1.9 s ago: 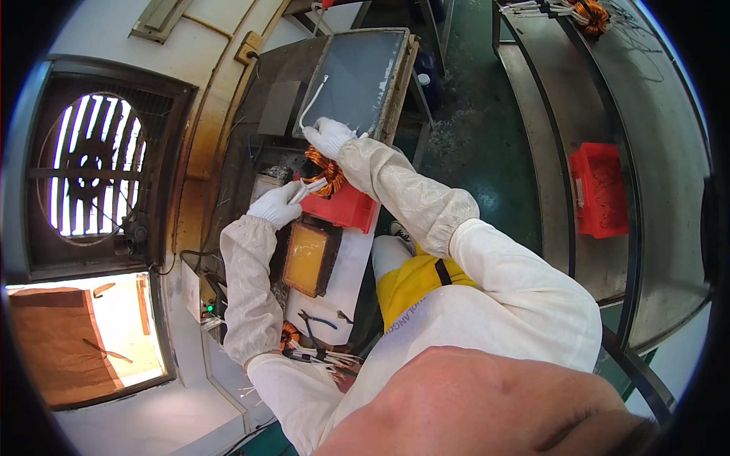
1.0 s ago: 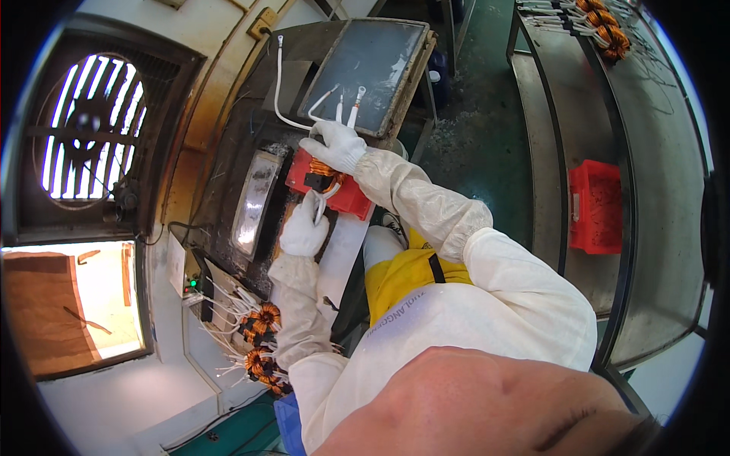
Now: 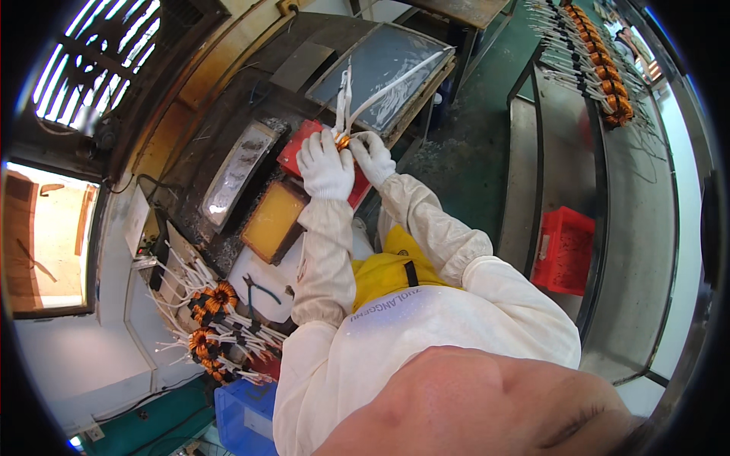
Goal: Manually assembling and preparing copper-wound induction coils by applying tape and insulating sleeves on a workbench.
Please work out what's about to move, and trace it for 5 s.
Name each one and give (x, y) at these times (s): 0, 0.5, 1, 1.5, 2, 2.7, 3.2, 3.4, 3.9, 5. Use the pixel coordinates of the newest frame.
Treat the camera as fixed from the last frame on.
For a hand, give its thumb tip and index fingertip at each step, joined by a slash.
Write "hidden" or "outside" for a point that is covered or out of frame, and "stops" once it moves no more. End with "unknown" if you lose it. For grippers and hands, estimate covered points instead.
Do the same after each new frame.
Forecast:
copper-wound toroidal coil with white sleeved leads: (340, 148) (339, 146) (343, 149) (342, 148) (343, 149) (343, 147) (344, 146) (345, 146) (344, 148) (322, 156)
left hand: (344, 151)/(327, 132) (340, 145)/(329, 131) (339, 144)/(327, 130) (339, 144)/(327, 131) (338, 144)/(328, 131) (343, 145)/(329, 131) (346, 144)/(332, 130) (346, 144)/(331, 130) (345, 151)/(329, 136) (323, 230)/(319, 227)
right hand: (353, 141)/(355, 138) (354, 145)/(357, 141) (369, 103)/(370, 96) (404, 128)/(405, 120) (396, 121)/(397, 111) (384, 95)/(387, 100) (357, 86)/(361, 85) (369, 89)/(380, 90) (351, 123)/(353, 112) (326, 138)/(317, 131)

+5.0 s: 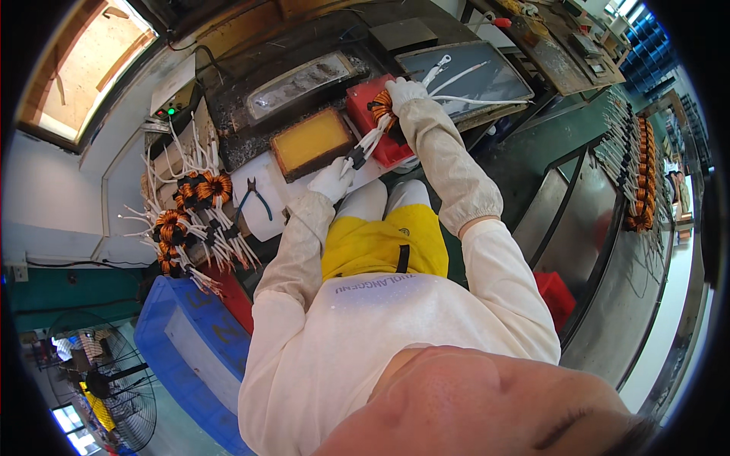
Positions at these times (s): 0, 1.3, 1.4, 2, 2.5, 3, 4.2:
left hand: (350, 173)/(347, 169) (316, 131)/(323, 117) (315, 134)/(320, 123) (287, 151)/(270, 131) (279, 157)/(275, 152) (269, 134)/(269, 136) (327, 158)/(306, 129)
right hand: (396, 99)/(391, 89) (406, 103)/(402, 81) (404, 105)/(398, 82) (381, 96)/(392, 85) stops

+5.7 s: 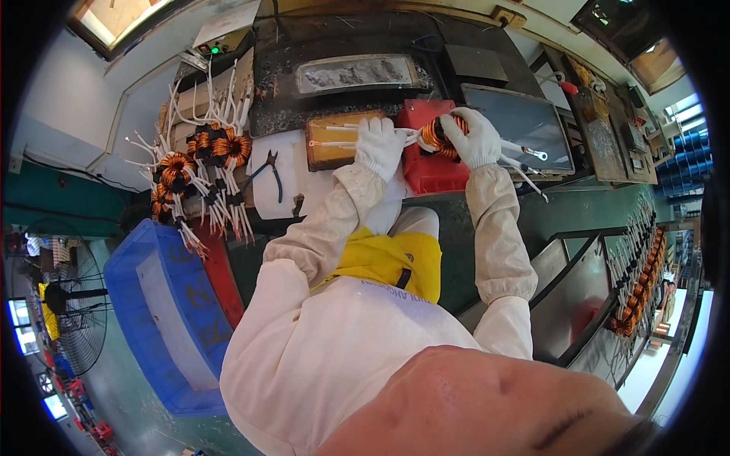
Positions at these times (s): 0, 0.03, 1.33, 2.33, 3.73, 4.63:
right hand: (443, 119)/(453, 115) (443, 119)/(453, 115) (455, 145)/(449, 112) stops

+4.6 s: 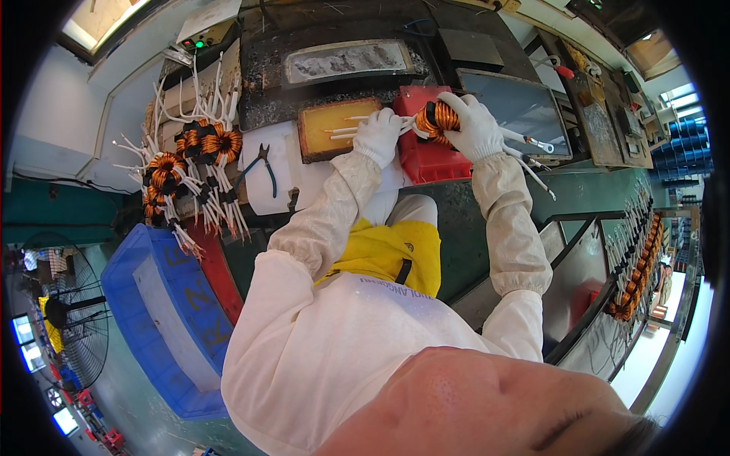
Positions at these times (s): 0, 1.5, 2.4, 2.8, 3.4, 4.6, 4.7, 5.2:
copper-wound toroidal coil with white sleeved leads: (436, 121) (439, 121) (439, 110) (435, 96) (435, 90) (432, 88) stops
left hand: (396, 130)/(397, 123) (398, 124)/(400, 119) (404, 111)/(409, 101) (408, 91)/(408, 86) (411, 83)/(409, 78) stops
right hand: (450, 130)/(442, 98) (452, 133)/(449, 99) (446, 120)/(451, 88) (441, 109)/(450, 77) (439, 102)/(450, 72) stops

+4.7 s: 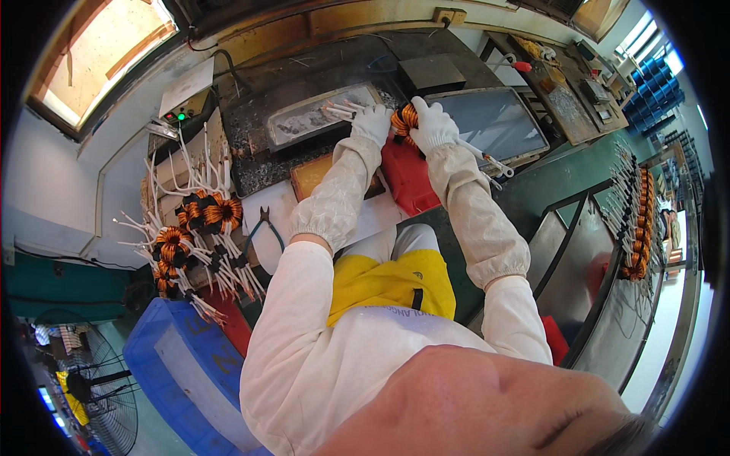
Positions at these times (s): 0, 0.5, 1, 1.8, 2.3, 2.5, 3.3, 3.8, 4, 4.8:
left hand: (386, 122)/(384, 115) (383, 118)/(383, 114) (383, 117)/(383, 113) (387, 115)/(380, 114) (384, 118)/(382, 115) (384, 118)/(382, 115) (384, 120)/(384, 115) (384, 119)/(383, 115) (383, 120)/(384, 115) (397, 175)/(400, 157)

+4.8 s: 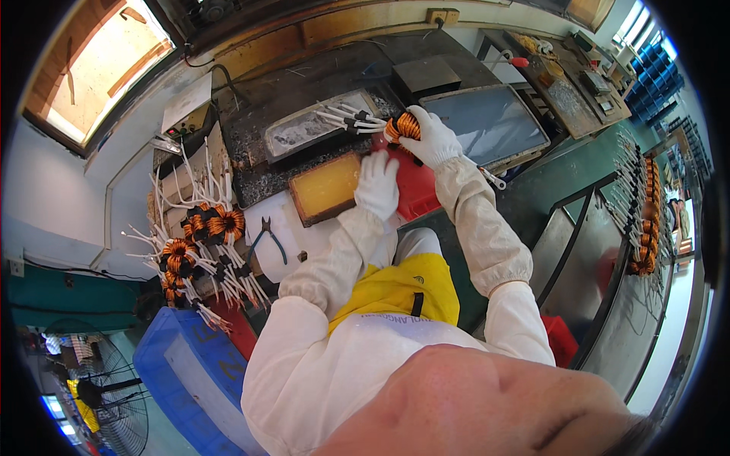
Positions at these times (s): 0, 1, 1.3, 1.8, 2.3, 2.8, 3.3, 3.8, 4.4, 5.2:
copper-wound toroidal coil with white sleeved leads: (403, 129) (438, 152) (437, 151) (432, 149) (443, 151) (449, 160) (442, 161) (437, 162) (452, 159) (417, 136)
left hand: (393, 180)/(395, 162) (405, 213)/(408, 192) (403, 212)/(406, 192) (401, 211)/(403, 190) (436, 149)/(453, 136) (438, 148)/(455, 136) (440, 148)/(454, 135) (439, 147)/(454, 137) (443, 152)/(458, 140) (435, 132)/(427, 109)
right hand: (405, 140)/(413, 109) (434, 161)/(461, 144) (432, 162)/(459, 141) (431, 173)/(451, 141) (433, 173)/(454, 141) (455, 193)/(465, 177) (442, 258)/(442, 246) (452, 241)/(443, 230) (500, 244)/(500, 232) (390, 105)/(399, 66)

